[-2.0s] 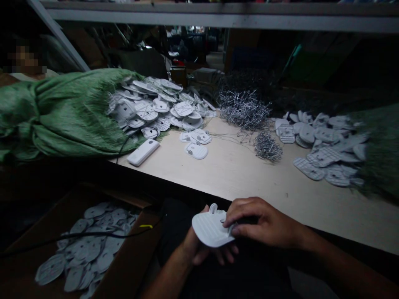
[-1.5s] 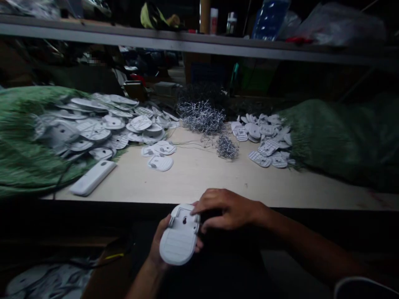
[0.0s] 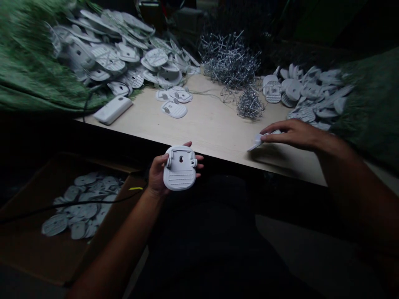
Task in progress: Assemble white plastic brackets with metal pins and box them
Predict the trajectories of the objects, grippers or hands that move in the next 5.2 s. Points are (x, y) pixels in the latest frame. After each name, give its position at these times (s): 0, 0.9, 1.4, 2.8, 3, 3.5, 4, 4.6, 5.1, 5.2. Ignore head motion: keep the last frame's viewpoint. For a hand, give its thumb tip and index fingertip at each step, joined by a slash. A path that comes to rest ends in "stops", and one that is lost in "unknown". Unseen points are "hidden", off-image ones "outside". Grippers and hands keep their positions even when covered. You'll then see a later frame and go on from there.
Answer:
white plastic bracket base with ribbed face: (180, 168) (188, 157) (192, 159) (221, 141) (226, 131) (212, 134) (204, 130) (206, 125) stops
white plastic bracket top plate with hole: (256, 142) (229, 136) (214, 153) (232, 144) (237, 134) (215, 124) (205, 122) (206, 117) stops
left hand: (171, 155)/(191, 144) (185, 140)/(192, 132) (198, 148)/(195, 134) (220, 120)/(229, 120) (228, 111)/(236, 111) (211, 123)/(201, 112) (204, 131)/(201, 115) (200, 122)/(195, 110) (194, 120)/(193, 118) (193, 120)/(192, 118)
right hand: (258, 140)/(258, 138) (227, 146)/(225, 126) (212, 180)/(210, 138) (226, 166)/(235, 120) (232, 159)/(240, 112) (229, 135)/(226, 116) (230, 134)/(224, 124) (231, 131)/(225, 124) stops

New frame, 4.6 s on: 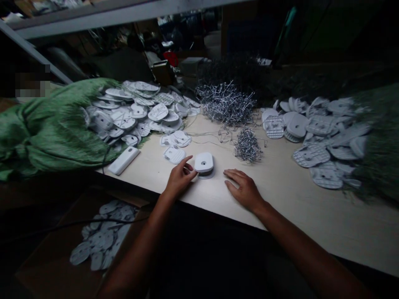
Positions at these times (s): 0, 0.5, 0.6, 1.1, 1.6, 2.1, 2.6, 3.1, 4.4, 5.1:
small tangled clump of metal spring pins: (247, 145) (247, 145) (247, 145) (247, 145) (227, 150) (236, 151) (257, 153) (262, 158) (246, 144) (247, 147)
left hand: (197, 172)/(193, 157) (190, 171)/(191, 165) (189, 171)/(190, 165) (188, 171)/(191, 168) stops
right hand: (227, 181)/(221, 174) (225, 181)/(219, 175) (226, 179)/(221, 174) (267, 144)/(273, 139) (242, 153)/(241, 154) (252, 146)/(252, 146) (268, 140)/(267, 139) (277, 146)/(277, 145) (253, 129)/(259, 137) (257, 124)/(263, 133)

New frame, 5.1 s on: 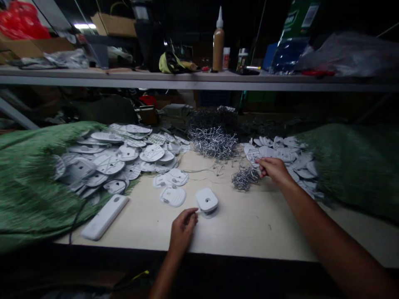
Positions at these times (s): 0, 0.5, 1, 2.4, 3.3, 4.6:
single metal spring pin: hidden (223, 224) (218, 224) (213, 220) hidden hidden
left hand: (196, 214)/(198, 210) (222, 231)/(223, 229) (215, 227)/(215, 231) (206, 215)/(206, 202) (204, 211)/(206, 202) (198, 215)/(199, 204)
right hand: (252, 160)/(256, 165) (228, 220)/(226, 221) (220, 221)/(222, 219) (216, 210)/(222, 207) (219, 206)/(213, 197) (212, 207)/(209, 206)

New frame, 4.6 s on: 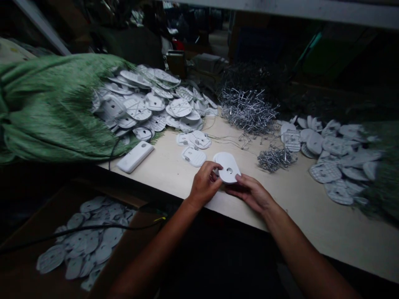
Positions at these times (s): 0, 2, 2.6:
left hand: (217, 178)/(221, 169) (190, 168)/(197, 167) (196, 170)/(200, 171)

